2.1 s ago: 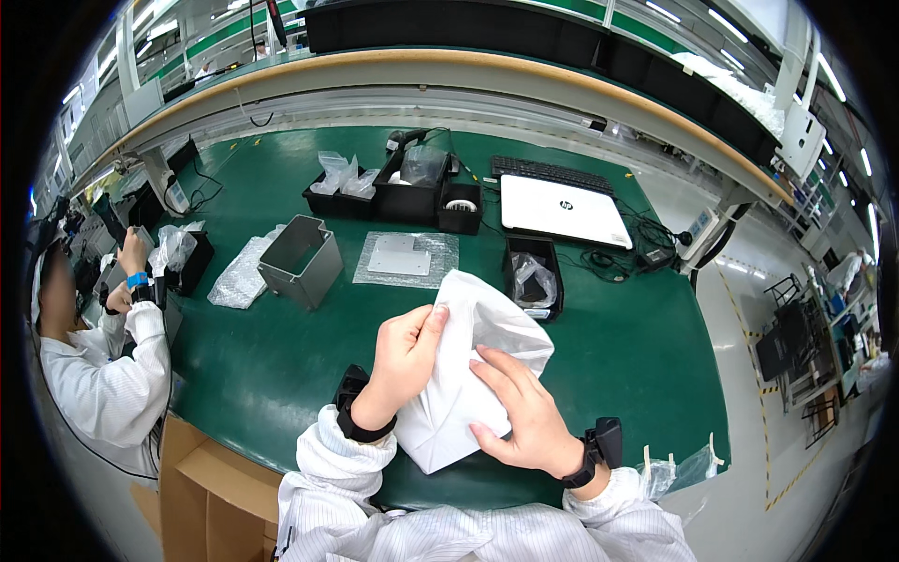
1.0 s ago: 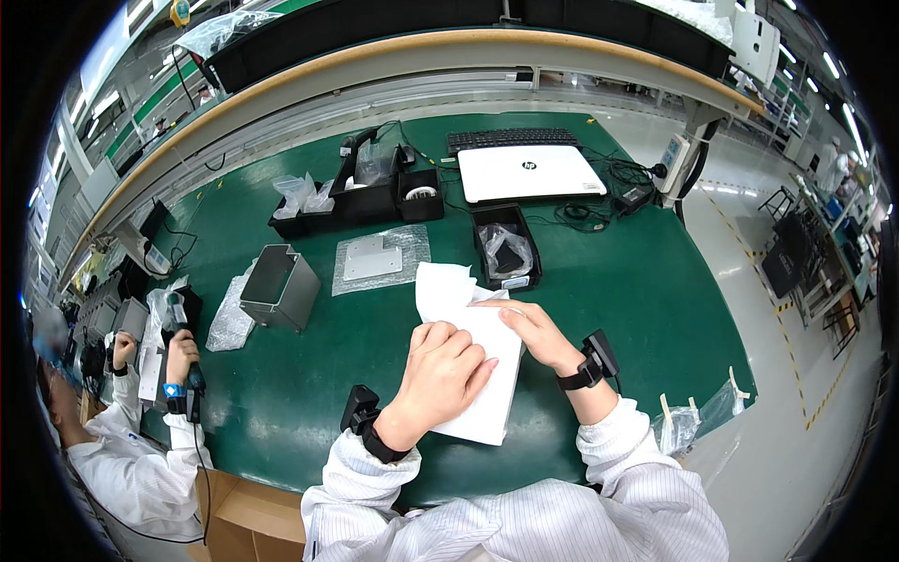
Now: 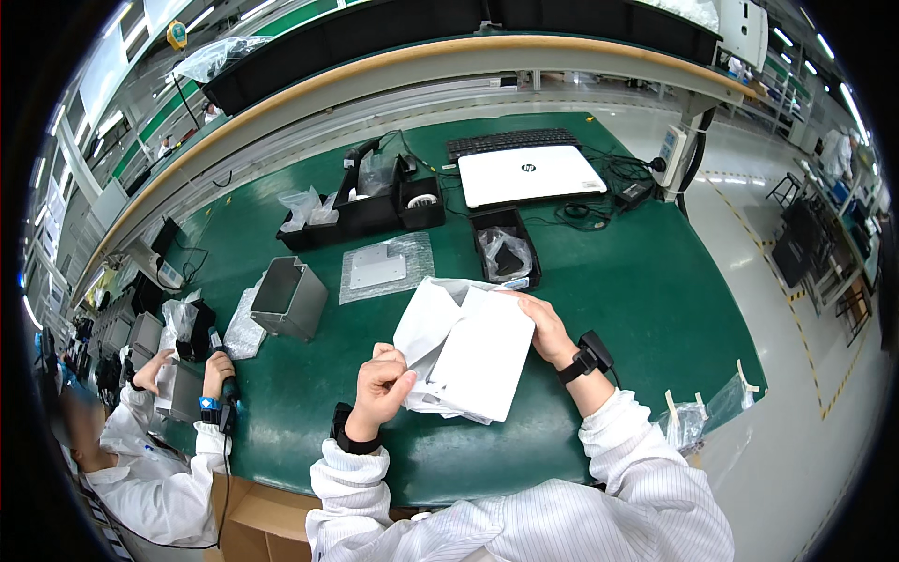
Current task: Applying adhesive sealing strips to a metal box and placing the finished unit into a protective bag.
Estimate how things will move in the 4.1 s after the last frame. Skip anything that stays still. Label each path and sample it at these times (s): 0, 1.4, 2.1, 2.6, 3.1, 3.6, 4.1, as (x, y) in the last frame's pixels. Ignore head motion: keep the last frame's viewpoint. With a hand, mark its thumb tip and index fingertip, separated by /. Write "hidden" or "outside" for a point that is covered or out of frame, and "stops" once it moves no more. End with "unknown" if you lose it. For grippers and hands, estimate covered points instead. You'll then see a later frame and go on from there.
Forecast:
silver metal box: hidden (466, 359) (404, 352) (413, 358) stops
white wrapping paper: (464, 351) (413, 352) (554, 390) (565, 393) (564, 467) (594, 461) (701, 448)
left hand: (412, 371)/(394, 386) (428, 396)/(440, 376) (360, 356)/(372, 347) (434, 417)/(348, 360) (575, 445)/(583, 385) (600, 462)/(609, 405) (570, 450)/(587, 418)
right hand: (521, 300)/(498, 292) (607, 313)/(580, 312) (561, 422)/(570, 355) (589, 404)/(596, 388) (576, 475)/(586, 424) (586, 485)/(598, 454) (692, 466)/(711, 461)

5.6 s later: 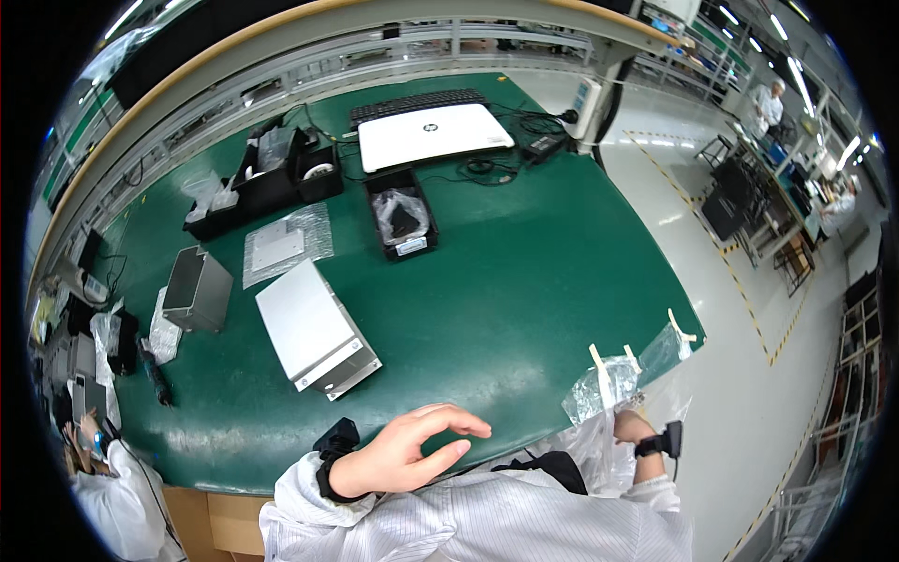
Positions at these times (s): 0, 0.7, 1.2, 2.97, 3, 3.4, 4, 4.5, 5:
silver metal box: (316, 330) (377, 309) (400, 317) (384, 325) (384, 324) (379, 322) (318, 340) stops
black adhesive strip: hidden hidden hidden hidden hidden hidden (392, 206) (332, 234) (337, 236)
left hand: (459, 439)/(476, 422) (346, 304)/(330, 289) (364, 309)/(352, 295) (369, 312)/(354, 299) (369, 313)/(353, 299) (365, 309)/(349, 293) (294, 289)/(282, 271) (355, 276)/(352, 271) (352, 281)/(356, 274)
right hand: (604, 428)/(605, 428) (449, 228)/(447, 222) (442, 224)/(443, 225) (438, 222)/(440, 222) (439, 221)/(441, 222) (439, 216)/(439, 215) (415, 207)/(414, 203) (371, 274)/(360, 262) (373, 280)/(356, 268)

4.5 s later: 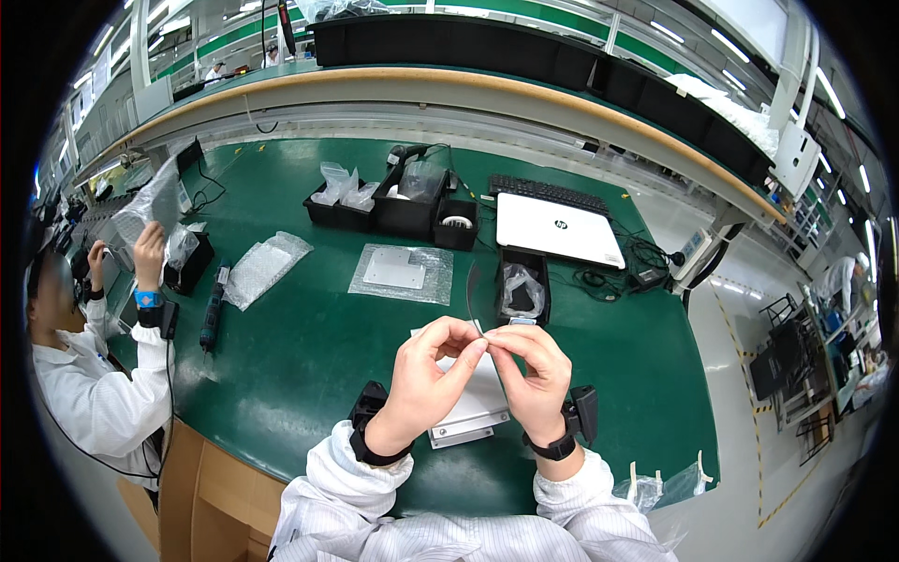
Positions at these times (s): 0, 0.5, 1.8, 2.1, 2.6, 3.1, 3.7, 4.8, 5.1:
black adhesive strip: (472, 299) (471, 301) (469, 313) (469, 308) (473, 311) (472, 313) (478, 316) (536, 467) (539, 483)
left hand: (480, 344)/(477, 338) (470, 345)/(474, 340) (472, 349)/(474, 344) (473, 347)/(472, 340) (470, 346)/(470, 343) (471, 348)/(473, 342) (470, 350)/(472, 347) (527, 453)/(519, 455) (532, 471)/(525, 472)

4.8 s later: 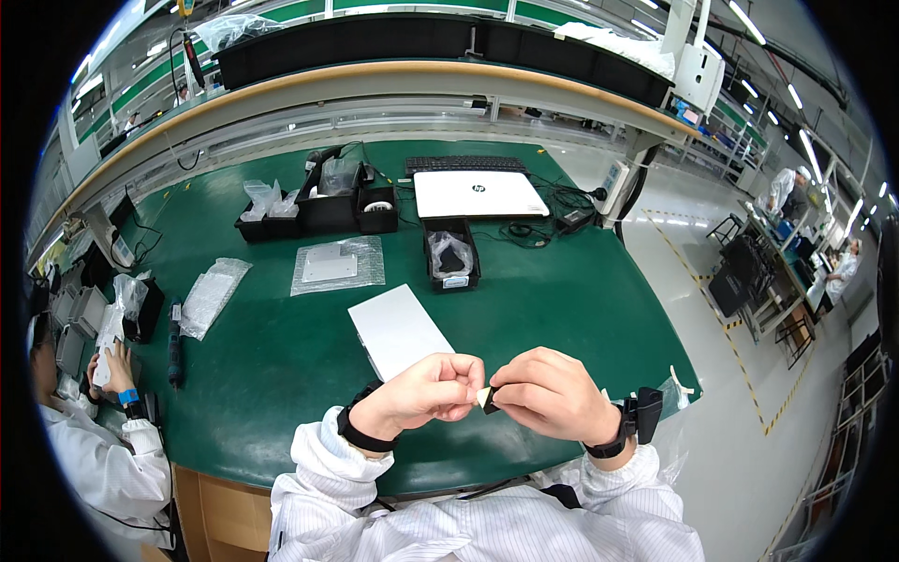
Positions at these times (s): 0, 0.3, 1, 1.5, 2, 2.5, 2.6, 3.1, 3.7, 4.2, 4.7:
silver metal box: (399, 330) (399, 330) (399, 330) (399, 330) (399, 330) (399, 330) (399, 330) (399, 330) (416, 354) stops
black adhesive strip: (492, 402) (500, 417) (619, 484) (705, 502) (624, 416) (523, 396) (512, 395) (474, 315) (407, 362) (388, 362) (380, 363)
yellow backing paper strip: (482, 398) (492, 412) (549, 470) (654, 459) hidden hidden hidden hidden hidden hidden hidden
left hand: (479, 391)/(474, 396) (489, 407)/(484, 411) (522, 455)/(514, 457) (637, 447)/(630, 443) (624, 411)/(624, 405) (520, 395)/(516, 396) (504, 400)/(505, 394) (360, 390)/(356, 392) (387, 367)/(373, 336) (378, 391)/(383, 375) (374, 390)/(376, 376)
right hand: (501, 402)/(501, 394) (511, 411)/(508, 401) (648, 494)/(651, 489) (707, 498)/(717, 494) (641, 404)/(654, 399) (539, 386)/(545, 366) (527, 385)/(530, 373) (480, 300)/(480, 299) (426, 327)/(423, 326) (415, 329)/(414, 328) (417, 333)/(415, 329)

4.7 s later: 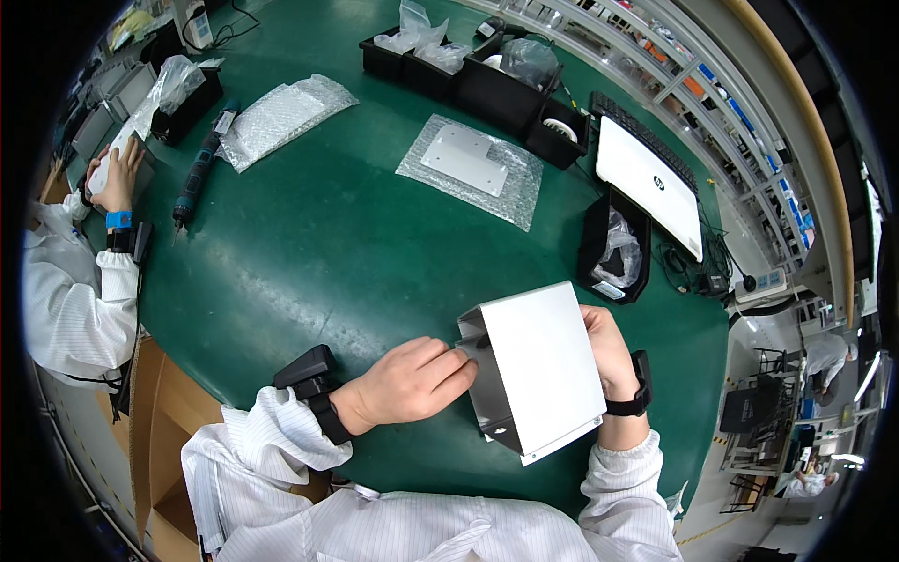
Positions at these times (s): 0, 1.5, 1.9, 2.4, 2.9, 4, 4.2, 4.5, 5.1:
black adhesive strip: (478, 344) (513, 362) (513, 364) (516, 365) (500, 352) (488, 330) (485, 328) (488, 332) (491, 338)
left hand: (454, 379)/(469, 367) (499, 366)/(488, 363) (498, 369)/(489, 366) (453, 347)/(452, 336) (464, 375)/(479, 368) (459, 350)/(477, 339) (454, 348)/(472, 335) stops
right hand: (544, 333)/(540, 321) (558, 354)/(554, 346) (555, 364)/(541, 339) (566, 342)/(565, 328) (558, 334)/(555, 319) (552, 323)/(555, 315) (548, 320)/(550, 313) (548, 327)/(552, 322) (552, 330)/(557, 326)

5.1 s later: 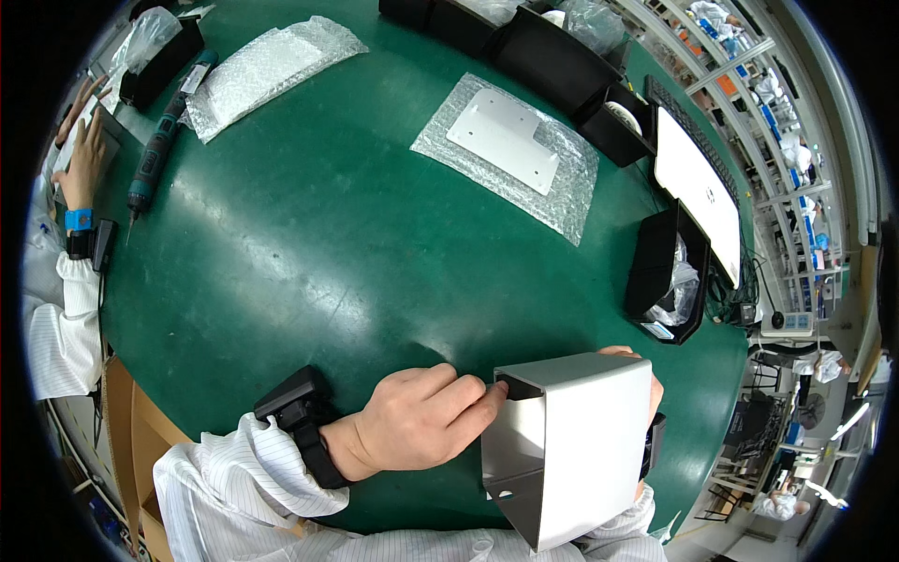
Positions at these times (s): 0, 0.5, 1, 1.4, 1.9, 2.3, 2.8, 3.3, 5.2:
black adhesive strip: (521, 388) (523, 388) (527, 388) (527, 388) (521, 391) (520, 391) (522, 392) (532, 392) (573, 383)
left hand: (479, 402)/(499, 388) (480, 401)/(498, 389) (484, 400)/(503, 390) (481, 403)/(495, 390) (476, 406)/(491, 391) (476, 404)/(491, 390) (477, 404)/(489, 392) (478, 403)/(497, 390) (507, 418)/(536, 384)
right hand: (595, 383)/(596, 369) (597, 381)/(601, 374) (606, 385)/(605, 372) (601, 391)/(602, 373) (602, 386)/(599, 371) (605, 389)/(600, 372) (603, 391)/(598, 372) (598, 385)/(599, 375) (622, 375)/(632, 358)

